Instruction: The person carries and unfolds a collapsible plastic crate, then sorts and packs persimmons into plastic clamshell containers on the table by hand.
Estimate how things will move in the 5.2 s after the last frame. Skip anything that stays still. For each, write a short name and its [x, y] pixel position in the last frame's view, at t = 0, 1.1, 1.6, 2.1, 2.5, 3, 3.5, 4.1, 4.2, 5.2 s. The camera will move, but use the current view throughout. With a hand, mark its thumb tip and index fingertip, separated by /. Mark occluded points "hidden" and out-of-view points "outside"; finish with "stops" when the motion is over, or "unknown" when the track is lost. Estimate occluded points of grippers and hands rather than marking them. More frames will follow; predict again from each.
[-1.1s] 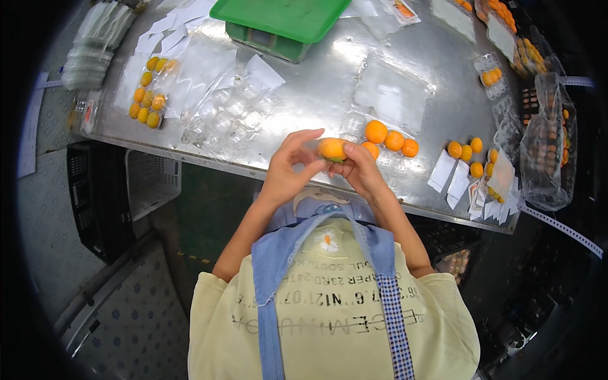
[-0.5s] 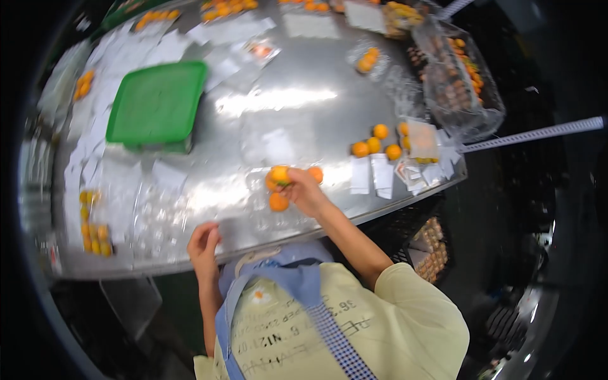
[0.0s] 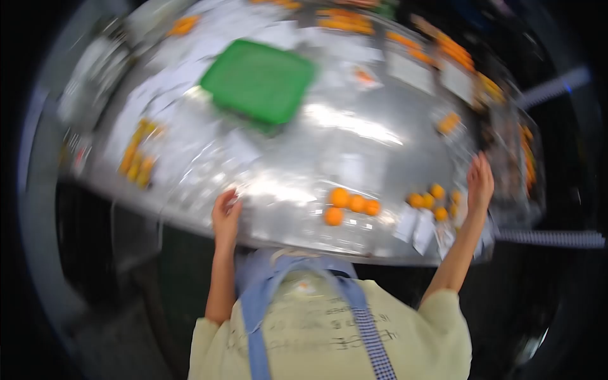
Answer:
clear plastic clamshell container with white liner: [197, 165] [191, 165] [138, 244] [107, 294] [75, 253] [33, 165] [81, 80] [85, 76] [85, 75] [91, 76]
left hand: [235, 204]/[229, 192] [161, 177]/[167, 179] [119, 269]/[123, 264] [107, 320]/[107, 312] [68, 279]/[69, 271] unknown
right hand: [480, 165]/[476, 156] [253, 215]/[252, 211] [236, 200]/[234, 198] [186, 230]/[179, 218] [180, 228]/[176, 218] [181, 225]/[179, 214] [181, 223]/[179, 213] [179, 221]/[177, 212] [181, 222]/[179, 213] [182, 226]/[181, 216]

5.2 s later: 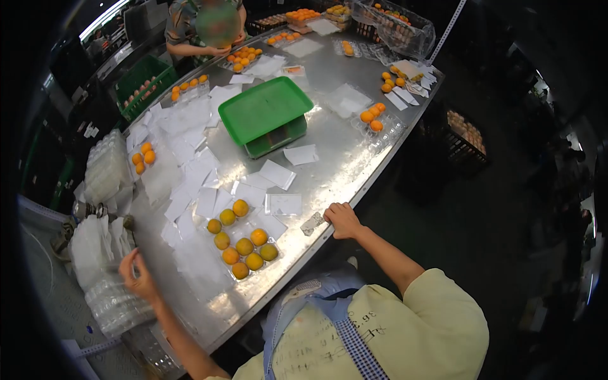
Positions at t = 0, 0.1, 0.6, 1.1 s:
left hand: [138, 256]/[134, 251] [201, 246]/[198, 240] [412, 222]/[410, 222] [445, 193]/[443, 194]
right hand: [337, 228]/[330, 220] [338, 228]/[330, 220] [417, 214]/[413, 212] [449, 186]/[446, 187]

